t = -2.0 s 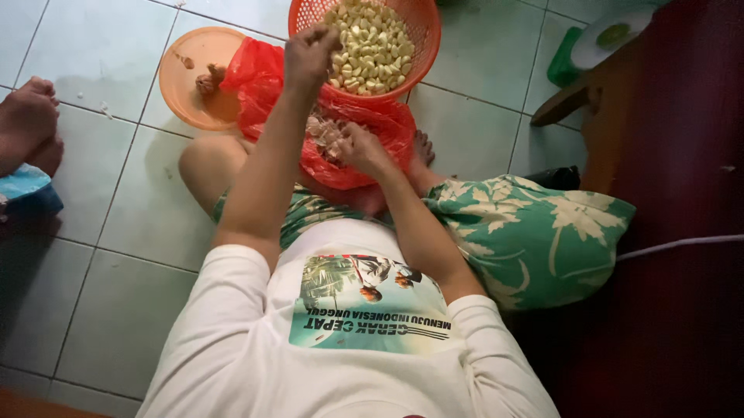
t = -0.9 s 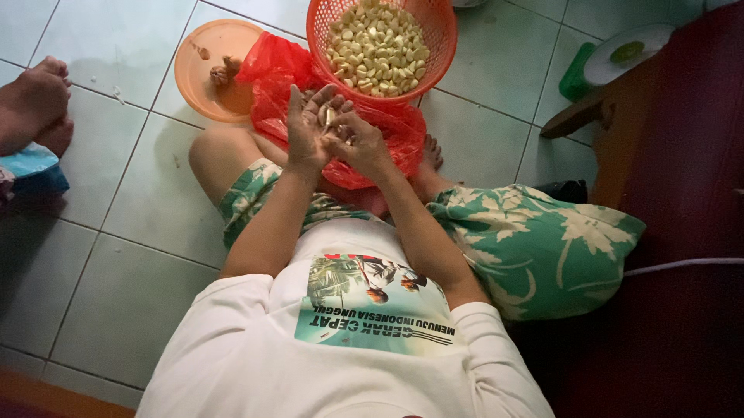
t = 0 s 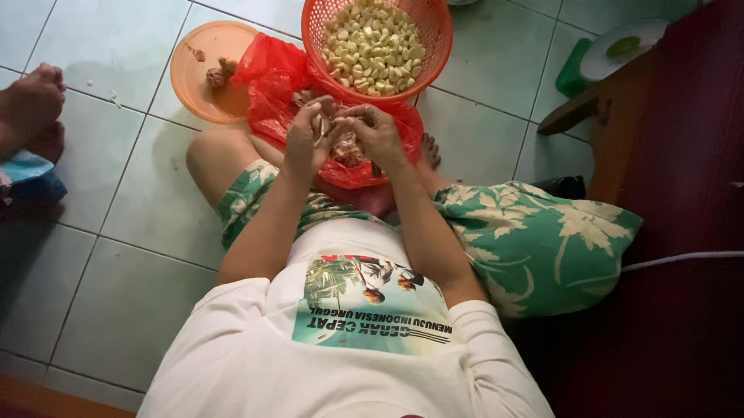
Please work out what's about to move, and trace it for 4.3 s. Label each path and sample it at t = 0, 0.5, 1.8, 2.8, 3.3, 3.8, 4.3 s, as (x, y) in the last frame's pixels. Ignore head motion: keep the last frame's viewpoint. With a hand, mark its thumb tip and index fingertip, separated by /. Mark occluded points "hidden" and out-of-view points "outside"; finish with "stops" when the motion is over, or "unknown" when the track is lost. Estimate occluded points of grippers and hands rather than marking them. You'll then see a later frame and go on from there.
garlic clove: (325, 121) (335, 115) (346, 120) (340, 118) (339, 122) (339, 127) (340, 130)
left hand: (319, 105)/(326, 99) (339, 119)/(338, 112) (346, 120)/(343, 115) (334, 119)/(336, 115) (337, 122)/(338, 117) (334, 127)/(340, 121) (342, 130)/(348, 120)
right hand: (344, 116)/(342, 108) (358, 109)/(352, 101) (351, 111)/(347, 124) (342, 122)/(341, 112) (340, 123)/(338, 119) (348, 118)/(346, 115) (352, 115)/(351, 111)

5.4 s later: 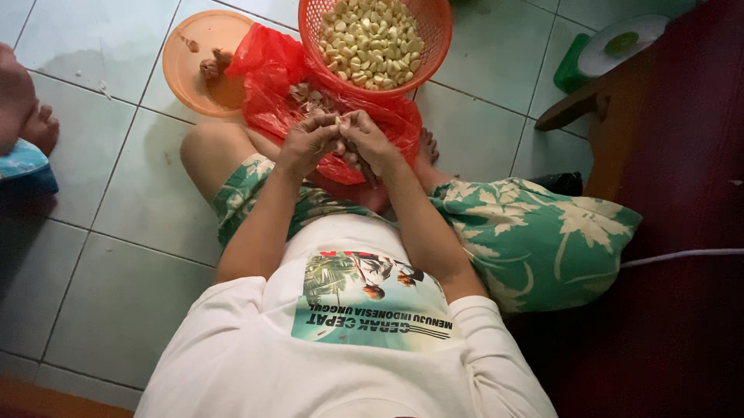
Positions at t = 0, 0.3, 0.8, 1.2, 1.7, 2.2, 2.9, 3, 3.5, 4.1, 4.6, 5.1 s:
small dark-handled knife: (364, 166) (367, 164) (366, 163) (367, 164) (369, 163) (370, 163) (373, 158) (374, 155) (369, 162) stops
right hand: (340, 126)/(342, 119) (342, 126)/(343, 119) (344, 126)/(346, 119) (343, 127)/(346, 121) (347, 124)/(349, 119) (344, 122)/(349, 121) (351, 114)/(356, 112) (354, 113)/(359, 111) (343, 126)/(347, 116) (345, 127)/(347, 122) (346, 126)/(349, 120) (349, 122)/(350, 118)

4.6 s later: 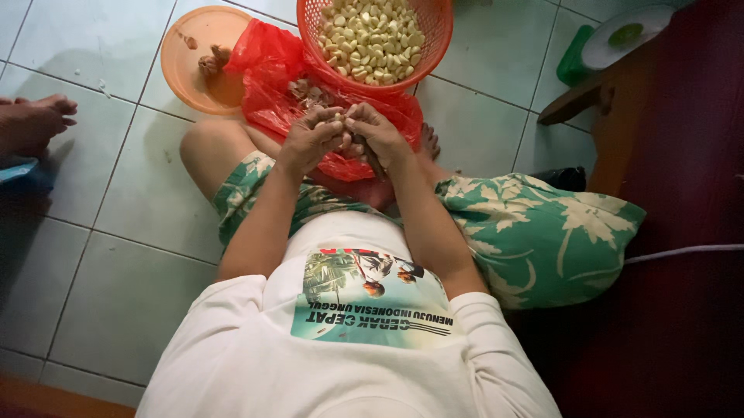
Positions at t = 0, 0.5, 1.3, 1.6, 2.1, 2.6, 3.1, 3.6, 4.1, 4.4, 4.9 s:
small dark-handled knife: (369, 157) (369, 154) (367, 159) (367, 157) (365, 157) (367, 157) (371, 154) (369, 161) (371, 162) (372, 156) (328, 131)
left hand: (343, 124)/(341, 108) (340, 125)/(338, 108) (346, 127)/(342, 111) (344, 125)/(341, 113) (340, 126)/(337, 112) (343, 127)/(340, 112) (338, 122)/(338, 113) (329, 117)/(331, 113) (334, 119)/(336, 112) (333, 121)/(338, 108) (325, 121)/(331, 108)
right hand: (345, 122)/(348, 116) (349, 118)/(349, 114) (344, 123)/(347, 118) (347, 120)/(350, 115) (345, 122)/(348, 116) (346, 124)/(348, 117) (352, 118)/(354, 113) (340, 126)/(341, 113) (344, 123)/(345, 115) (350, 116)/(350, 109) (342, 138)/(346, 126)

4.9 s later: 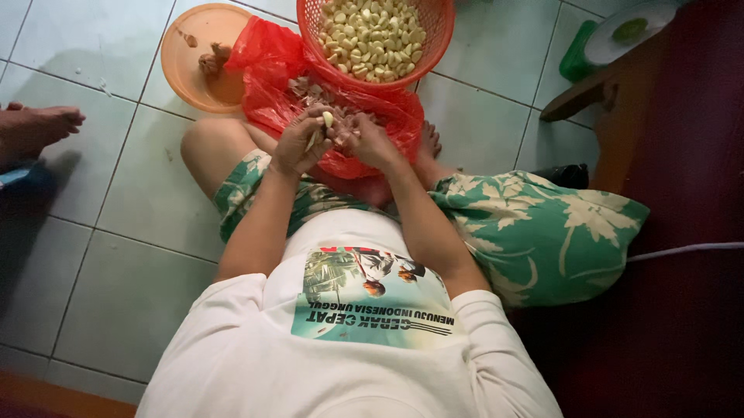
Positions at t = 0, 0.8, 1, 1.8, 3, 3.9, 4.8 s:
small dark-handled knife: (329, 130) hidden hidden (365, 170) (362, 151) (372, 139) (410, 122)
garlic clove: hidden hidden hidden (323, 121) (346, 149) (355, 143) (386, 125)
left hand: (326, 120)/(332, 107) (325, 119)/(323, 107) (320, 131)/(317, 106) (326, 128)/(321, 98) (345, 143)/(349, 136) (345, 144)/(359, 134) (286, 108)/(302, 118)
right hand: (343, 137)/(348, 125) (349, 112)/(354, 126) (346, 128)/(357, 110) (348, 178)/(356, 176) (348, 153)/(358, 160) (365, 143)/(371, 147) (387, 131)/(389, 125)

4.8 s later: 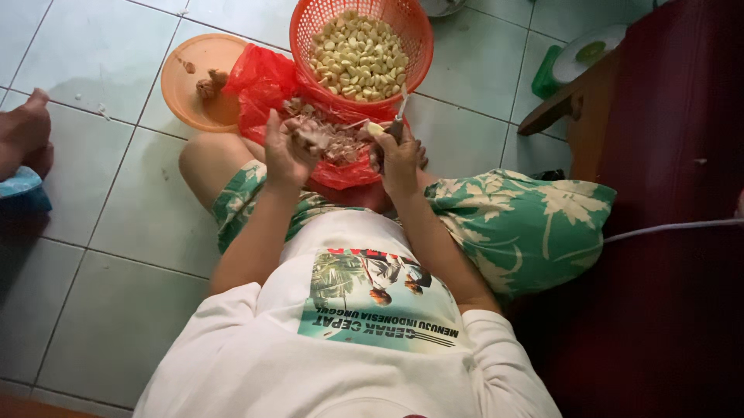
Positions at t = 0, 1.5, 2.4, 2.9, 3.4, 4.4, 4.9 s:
small dark-handled knife: (396, 125) (364, 176) (364, 178) hidden hidden (368, 170) (369, 162)
garlic clove: (374, 129) (347, 136) (351, 135) (350, 135) (352, 134) (358, 142) (344, 135)
left hand: (282, 115)/(297, 124) (345, 136)/(345, 135) (349, 133)/(348, 134) (348, 136)/(345, 136) (350, 138)/(346, 139) (353, 144)/(351, 137) (338, 135)/(343, 138)
right hand: (375, 135)/(377, 129) (351, 144)/(343, 127) (359, 143)/(348, 128) (353, 145)/(346, 127) (353, 143)/(348, 127) (365, 138)/(355, 135) (368, 137)/(363, 129)

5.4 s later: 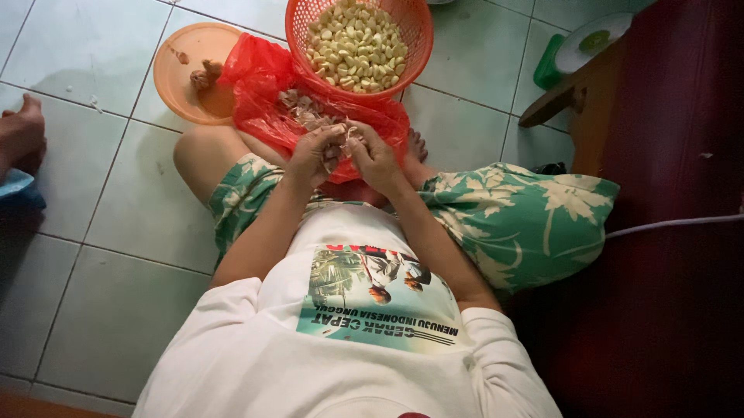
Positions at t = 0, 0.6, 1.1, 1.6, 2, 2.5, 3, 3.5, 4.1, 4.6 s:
small dark-handled knife: hidden hidden hidden hidden hidden (369, 151) (365, 159) (361, 166) (361, 167) (369, 153)
right hand: (353, 140)/(347, 123) (357, 133)/(349, 121) (361, 130)/(351, 117) (349, 145)/(344, 123) (353, 138)/(345, 123) (372, 130)/(363, 115) (360, 138)/(362, 115) (355, 141)/(350, 130) (356, 140)/(352, 129) (368, 131)/(364, 115)

